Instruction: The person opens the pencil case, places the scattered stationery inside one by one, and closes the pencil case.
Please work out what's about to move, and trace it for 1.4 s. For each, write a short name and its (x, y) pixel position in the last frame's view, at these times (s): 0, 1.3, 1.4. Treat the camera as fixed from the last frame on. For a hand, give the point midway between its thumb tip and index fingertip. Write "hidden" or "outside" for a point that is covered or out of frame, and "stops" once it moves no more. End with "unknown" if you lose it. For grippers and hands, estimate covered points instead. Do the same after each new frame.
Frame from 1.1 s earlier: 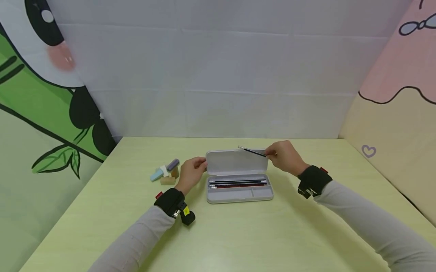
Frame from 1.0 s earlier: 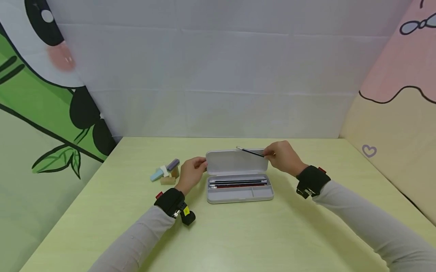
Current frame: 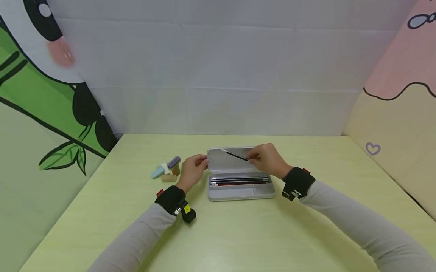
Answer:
black pencil with white tip: (237, 156) (234, 171) hidden
right hand: (241, 160) (236, 172) unknown

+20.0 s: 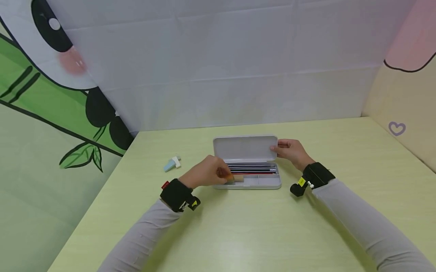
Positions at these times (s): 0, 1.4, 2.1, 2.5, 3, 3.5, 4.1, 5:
orange-brown eraser: (229, 177) (250, 164) (259, 165) (258, 166) (256, 166) (255, 166) (256, 167) (249, 178)
left hand: (223, 178) (245, 166) (253, 167) (252, 168) (251, 167) (251, 169) (248, 168) (233, 168)
right hand: (265, 146) (266, 139) (266, 138) (266, 138) (267, 137) (267, 137) (266, 137) (265, 142)

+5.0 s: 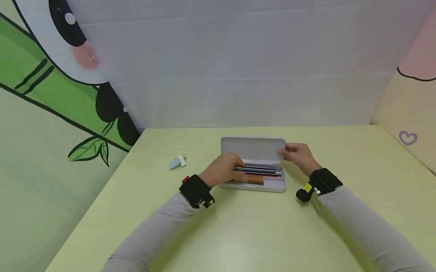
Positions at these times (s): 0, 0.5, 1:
left hand: (237, 174) (188, 159) unknown

